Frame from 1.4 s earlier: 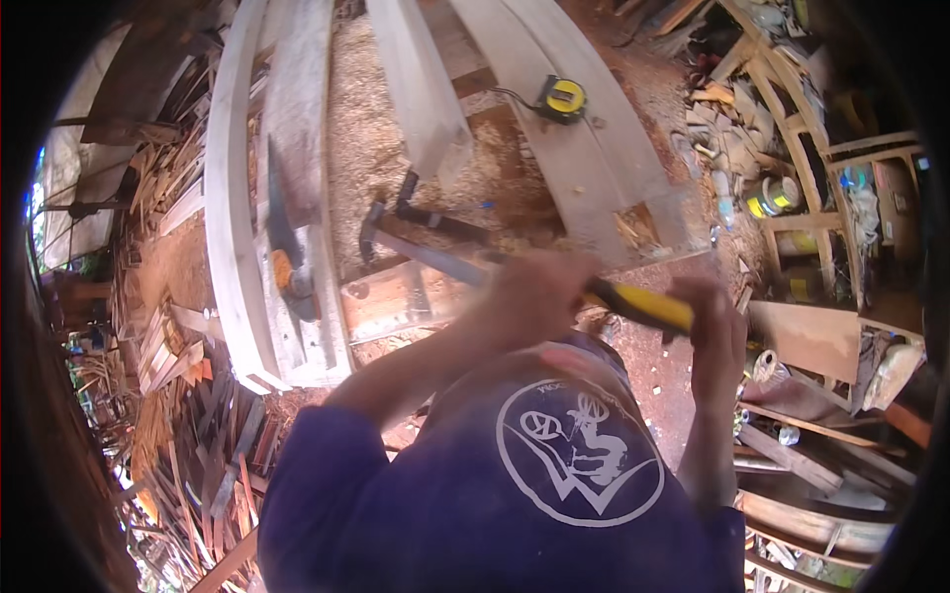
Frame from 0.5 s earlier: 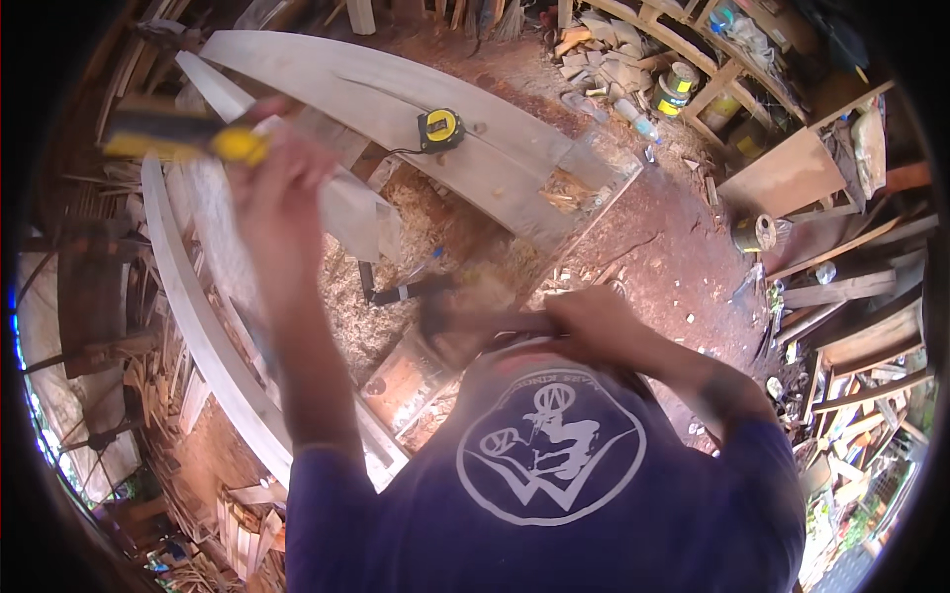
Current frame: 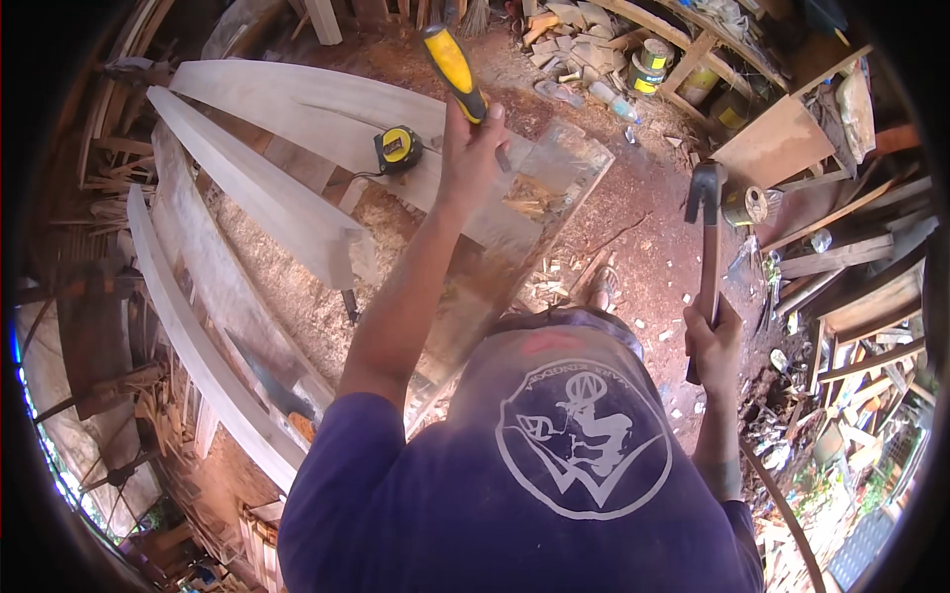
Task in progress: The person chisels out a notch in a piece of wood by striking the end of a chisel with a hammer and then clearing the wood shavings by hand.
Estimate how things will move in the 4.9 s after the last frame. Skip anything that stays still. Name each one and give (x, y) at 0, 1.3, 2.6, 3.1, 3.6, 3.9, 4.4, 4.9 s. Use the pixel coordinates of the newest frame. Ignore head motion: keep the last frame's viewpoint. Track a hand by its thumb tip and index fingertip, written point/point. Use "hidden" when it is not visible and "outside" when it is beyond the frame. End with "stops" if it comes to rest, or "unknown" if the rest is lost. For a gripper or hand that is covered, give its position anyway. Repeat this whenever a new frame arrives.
chisel with yellow and black handle: (471, 104) (470, 120) (471, 131) (477, 121) (440, 134) (464, 134) (468, 135) (476, 136)
claw hammer with wooden handle: (710, 267) (681, 41) (591, 52) (670, 7) (764, 80) (761, 86) (801, 101) (590, 114)
left hand: (497, 104)/(487, 101) (496, 119)/(482, 113) (495, 124)/(474, 116) (518, 118)/(511, 133) (474, 113)/(464, 143) (496, 108)/(483, 142) (501, 112)/(489, 146) (506, 115)/(492, 146)
right hand: (691, 311)/(693, 316) (695, 80)/(696, 47) (625, 62)/(602, 35) (671, 21)/outside (725, 49)/(738, 49) (721, 73)/(732, 67) (742, 27)/(763, 34) (621, 95)/(618, 66)

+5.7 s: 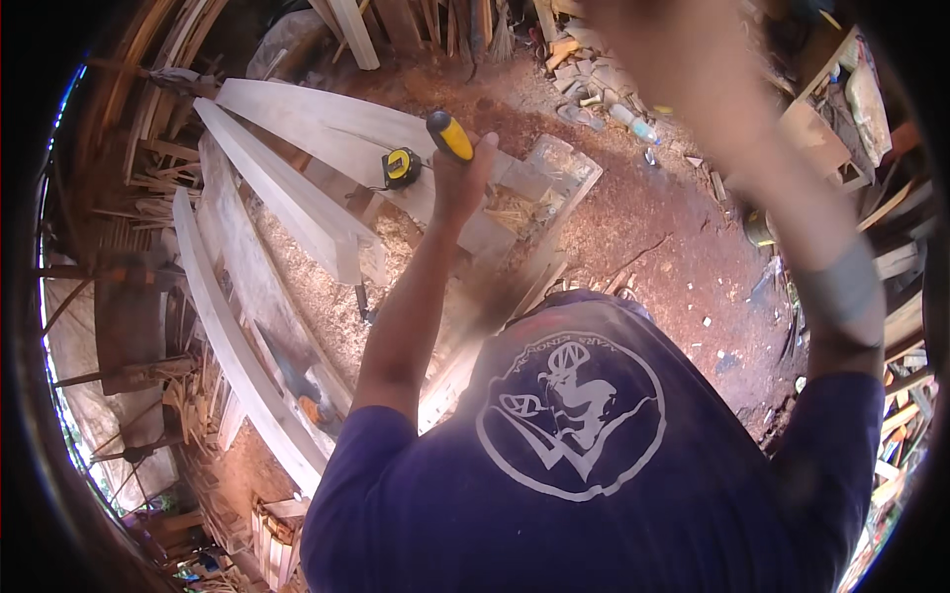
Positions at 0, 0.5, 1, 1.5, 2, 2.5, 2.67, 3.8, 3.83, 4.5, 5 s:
chisel with yellow and black handle: (462, 151) (428, 148) (447, 159) (451, 157) (457, 158) (457, 160) (455, 159) (416, 164) (415, 170) (455, 155) (419, 169)
claw hammer with wooden handle: (615, 102) (709, 99) (640, 30) (490, 91) (339, 44) (470, 72) (503, 84) (549, 85) (561, 84) (647, 131) (651, 139)
left hand: (492, 143)/(478, 163) (465, 130)/(453, 155) (476, 139)/(464, 162) (480, 138)/(465, 161) (483, 140)/(470, 162) (484, 147)/(470, 168) (484, 148)/(470, 168) (426, 134)/(424, 158) (414, 135)/(414, 159) (471, 124)/(463, 150) (437, 139)/(431, 162)
right hand: (581, 26)/(579, 11) outside (611, 43)/(606, 14) (529, 100)/(516, 70) (554, 40)/(530, 4) (590, 9)/outside (573, 96)/(556, 67) (566, 126)/(560, 97) (571, 128)/(567, 100) (636, 153)/(654, 147) (636, 159)/(648, 148)

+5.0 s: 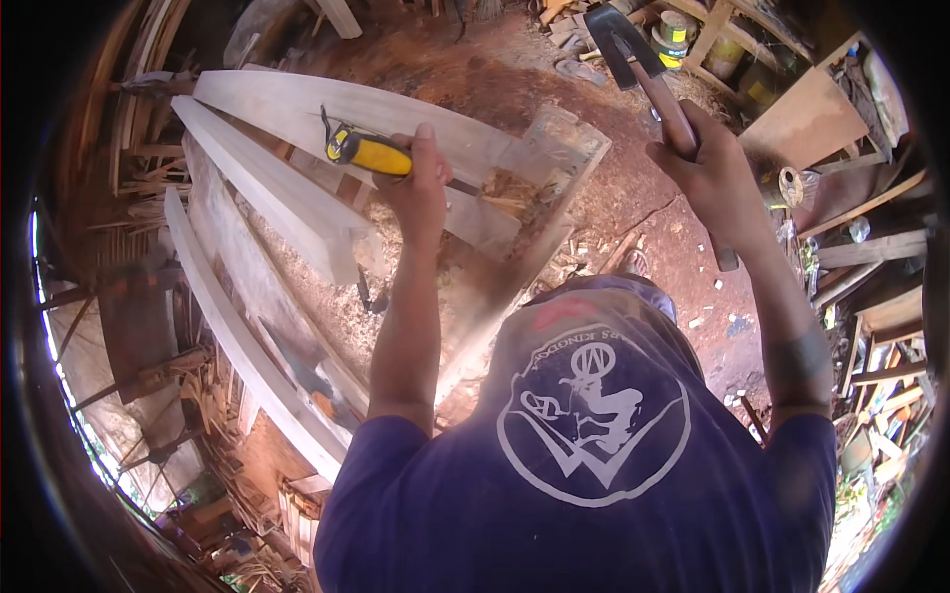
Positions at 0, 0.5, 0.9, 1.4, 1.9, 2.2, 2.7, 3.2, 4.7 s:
chisel with yellow and black handle: (405, 163) (428, 159) (411, 170) (427, 175) (419, 176) (417, 159) (430, 155) (429, 160) (433, 150)
claw hammer with wooden handle: (672, 122) (597, 18) (452, 128) (436, 52) (560, 85) (600, 48) (619, 13) (502, 136) (567, 41)
left hand: (422, 127)/(418, 153) (452, 128)/(443, 155) (440, 135)/(433, 160) (452, 143)/(444, 164) (428, 139)/(432, 166) (434, 119)/(434, 150) (457, 121)/(452, 150) (450, 123)/(447, 148) (457, 115)/(453, 142)
right hand: (656, 145)/(669, 131) (613, 50)/(617, 19) (483, 98)/(464, 65) (507, 56)/(474, 17) (611, 112)/(590, 81) (639, 92)/(629, 58) (662, 53)/(649, 17) (560, 119)/(534, 85) (628, 91)/(617, 50)

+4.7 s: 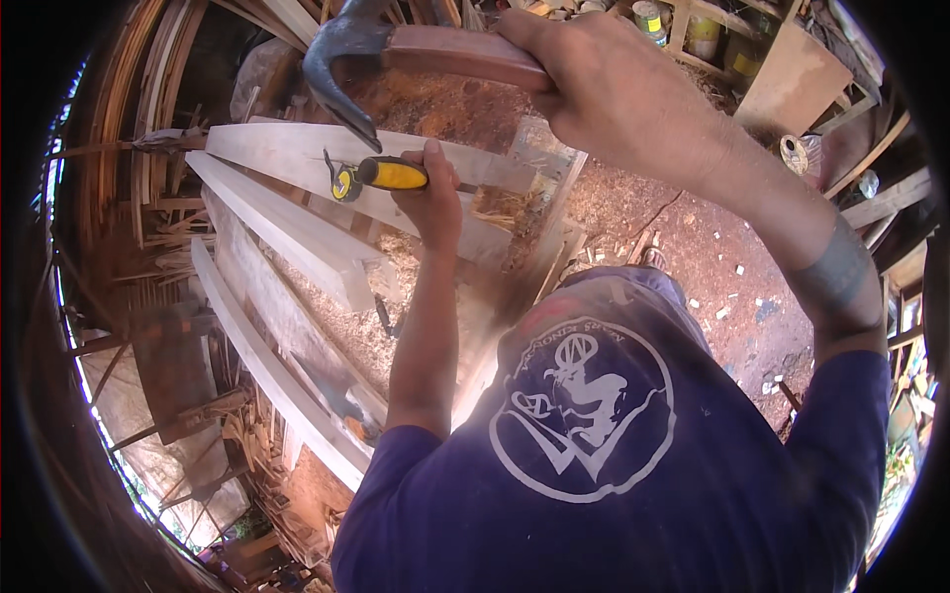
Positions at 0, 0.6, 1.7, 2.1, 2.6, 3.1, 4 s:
chisel with yellow and black handle: (417, 178) (446, 181) (562, 175) (563, 173) (560, 175) (541, 153) (367, 150)
claw hammer with wooden handle: (482, 59) (477, 86) (832, 300) (706, 217) (688, 167) (859, 203) (721, 126)
left hand: (432, 143)/(434, 168) (464, 153)/(458, 165) (565, 189)/(563, 165) (569, 185)/(564, 165) (561, 178)/(555, 167) (545, 164)/(539, 152) (395, 122)/(395, 141)
right hand: (550, 87)/(529, 53) (535, 121)/(521, 79) (804, 246)/(805, 272) (683, 267)/(690, 249) (682, 238)/(694, 225) (729, 137)/(733, 89) (670, 141)/(680, 143)

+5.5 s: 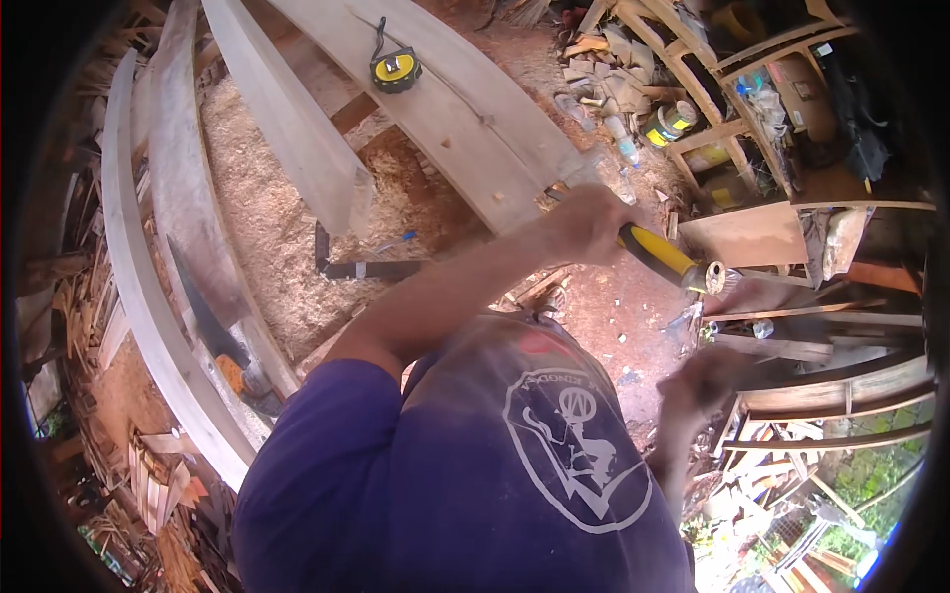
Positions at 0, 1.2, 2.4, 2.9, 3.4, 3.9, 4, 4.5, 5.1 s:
chisel with yellow and black handle: (629, 237) (584, 171) (579, 146) (564, 142) (543, 152) (552, 138) (557, 143) (553, 137) (549, 136)
claw hammer with wooden handle: (750, 374) (744, 332) (723, 239) (766, 155) (774, 193) (736, 212) (737, 207) (753, 193) (696, 168)
left hand: (622, 244)/(631, 234) (607, 180)/(598, 182) (598, 161)/(575, 173) (592, 155)/(573, 167) (574, 154)/(551, 167) (585, 149)/(557, 161) (587, 158)/(562, 167) (588, 151)/(556, 160) (582, 149)/(553, 161)
right hand: (699, 356)/(711, 352) (727, 313)/(731, 321) (714, 251)/(724, 243) (766, 192)/(772, 180) (759, 205)/(770, 211) (726, 221)/(731, 212) (727, 216)/(733, 205) (742, 209)/(745, 200) (723, 178)/(718, 136)

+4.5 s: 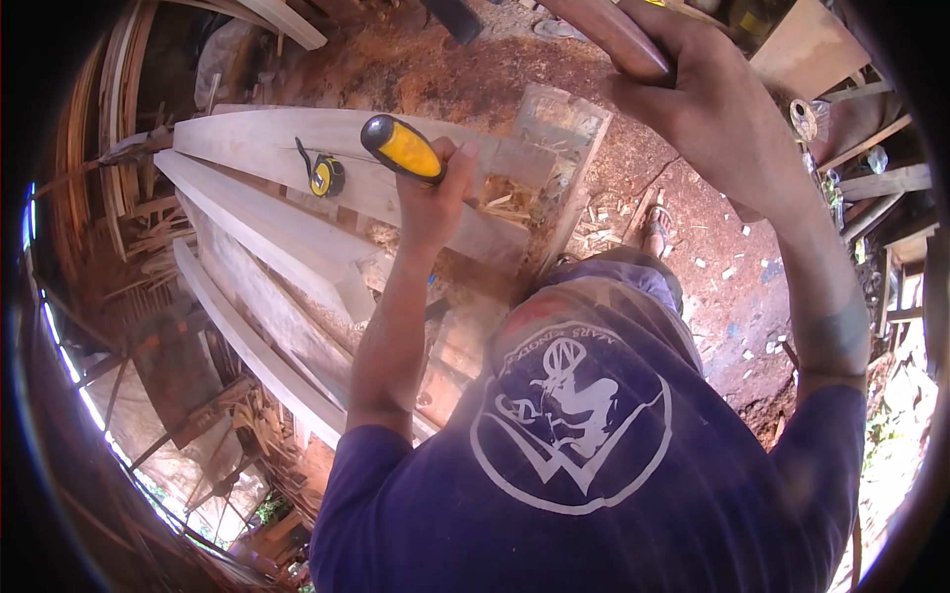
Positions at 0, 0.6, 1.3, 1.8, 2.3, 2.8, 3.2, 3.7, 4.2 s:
chisel with yellow and black handle: (425, 165) (426, 163) (397, 173) (378, 198) (414, 229) (415, 255) (436, 247) (434, 264) (361, 240)
claw hammer with wooden handle: (631, 47) (452, 153) (787, 120) (677, 183) (609, 139) stops
left hand: (469, 143)/(447, 178) (466, 144)/(450, 178) (440, 141)/(432, 178) (422, 163)/(407, 201) (448, 211)/(441, 216) (443, 240)/(439, 245) (459, 231)/(451, 235) (457, 241)/(443, 259) (401, 206)/(408, 229)
right hand: (622, 92)/(628, 69) (512, 108)/(457, 68) (595, 20)/outside (680, 212)/(687, 198) (607, 154)/(600, 121) (521, 232)/(534, 233) (516, 194)/(529, 209) (488, 217)/(507, 222) (721, 160)/(732, 149)

